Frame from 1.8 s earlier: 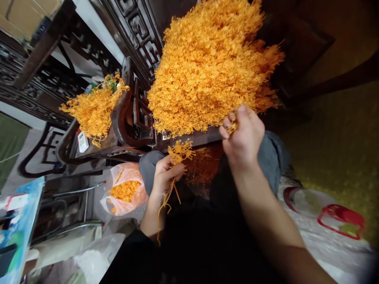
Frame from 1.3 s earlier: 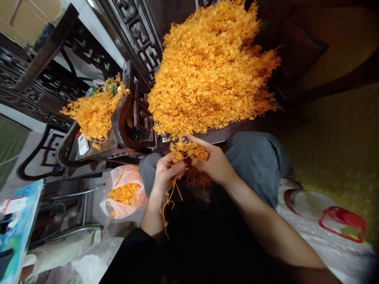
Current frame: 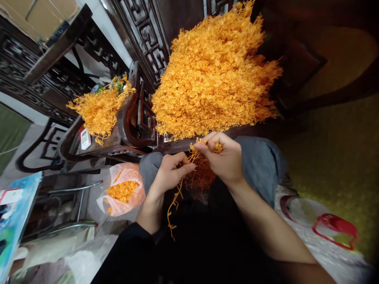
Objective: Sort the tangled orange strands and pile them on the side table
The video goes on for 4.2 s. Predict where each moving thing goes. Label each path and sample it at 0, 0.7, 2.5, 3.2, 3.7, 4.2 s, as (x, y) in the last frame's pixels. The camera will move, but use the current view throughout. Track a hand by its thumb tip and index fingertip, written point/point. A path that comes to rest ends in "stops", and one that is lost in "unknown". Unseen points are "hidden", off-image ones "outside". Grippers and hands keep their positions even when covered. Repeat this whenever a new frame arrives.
orange branching strand: (182, 175) (169, 152) hidden hidden hidden hidden
tangled orange branching strand: hidden hidden hidden (47, 90) (62, 80) outside
left hand: (199, 164)/(187, 170) (176, 151)/(176, 154) (109, 118)/(105, 111) (90, 116)/(87, 114) (96, 107)/(96, 102) (112, 115)/(112, 108)
right hand: (196, 144)/(211, 153) (214, 107)/(219, 101) (103, 82)/(104, 81) (33, 65)/(36, 68) (61, 62)/(67, 70) outside

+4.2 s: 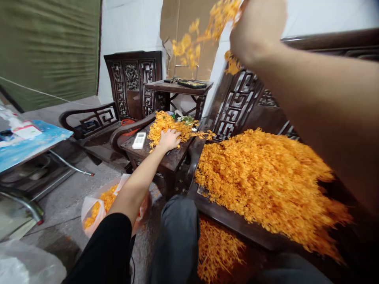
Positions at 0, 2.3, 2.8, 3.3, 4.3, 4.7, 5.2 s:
tangled orange branching strand: (207, 32) (252, 208) (241, 206) (240, 207) (246, 209) (249, 212) (250, 210)
left hand: (181, 139)/(182, 134) (269, 191)/(260, 200) (249, 181)/(249, 192) (251, 184)/(247, 194) (265, 203)/(260, 215) (270, 209)/(264, 222) (269, 204)/(261, 217)

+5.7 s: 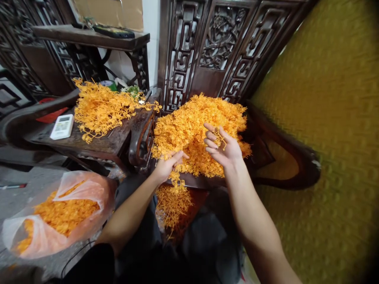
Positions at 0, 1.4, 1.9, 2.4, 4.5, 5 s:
tangled orange branching strand: (176, 174) (175, 171) (182, 171) hidden (183, 191) (181, 186)
left hand: (183, 151)/(187, 160) (187, 158)/(188, 158) (198, 179)/(191, 184) unknown
right hand: (217, 127)/(209, 128) (183, 153)/(182, 153) (220, 101)/(221, 104) unknown

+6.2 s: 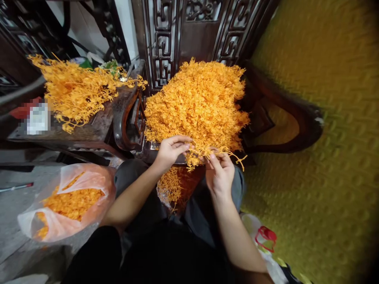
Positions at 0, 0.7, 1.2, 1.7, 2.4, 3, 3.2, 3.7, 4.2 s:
tangled orange branching strand: (204, 155) (201, 180) (197, 171) (203, 173) (213, 180) (201, 180) (197, 175) (198, 170) (175, 179)
left hand: (192, 147)/(192, 141) (203, 165)/(207, 146) (199, 154)/(195, 155) unknown
right hand: (210, 155)/(214, 156) (202, 159)/(199, 160) (200, 155)/(197, 159) (214, 161)/(210, 165) (222, 159)/(214, 163) (212, 172)/(209, 168) (212, 179)/(205, 170) (198, 164)/(202, 151) (238, 158)/(235, 154)

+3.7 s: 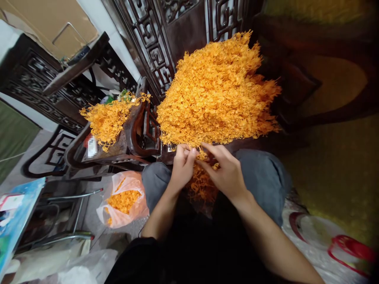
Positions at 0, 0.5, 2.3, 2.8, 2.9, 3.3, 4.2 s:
tangled orange branching strand: (200, 166) (182, 177) (187, 180) (186, 174) (180, 172) (168, 165) (185, 164)
left hand: (195, 148)/(191, 151) (171, 147)/(168, 151) (179, 152)/(173, 157) (175, 144)/(176, 151) (166, 141)/(166, 150) (161, 140)/(162, 150) (182, 148)/(184, 149)
right hand: (199, 161)/(199, 146) (237, 147)/(234, 143) unknown

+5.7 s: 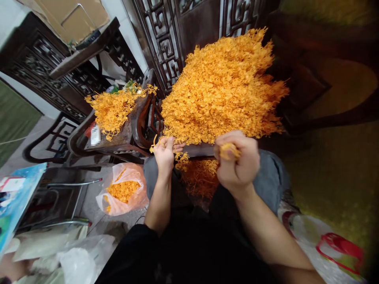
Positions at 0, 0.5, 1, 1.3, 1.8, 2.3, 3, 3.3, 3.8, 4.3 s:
tangled orange branching strand: (176, 155) (185, 144) (129, 73) (153, 107) (173, 136) (167, 141) (166, 146) (163, 146) (153, 146) (135, 153)
left hand: (175, 133)/(173, 140) (177, 128)/(179, 125) (125, 63)/(129, 66) (149, 93)/(153, 95) (158, 116)/(161, 117) (155, 121)/(160, 126) (156, 127)/(162, 132) (154, 126)/(159, 130) (137, 129)/(142, 132) (118, 138)/(117, 140)
right hand: (213, 146)/(207, 144) (192, 131)/(191, 138) (202, 66)/(203, 73) (202, 73)/(210, 65) (186, 122)/(192, 128) (196, 143)/(191, 135) (186, 160)/(179, 146) (185, 182)/(182, 187) (198, 156)/(190, 160) (217, 147)/(222, 154)

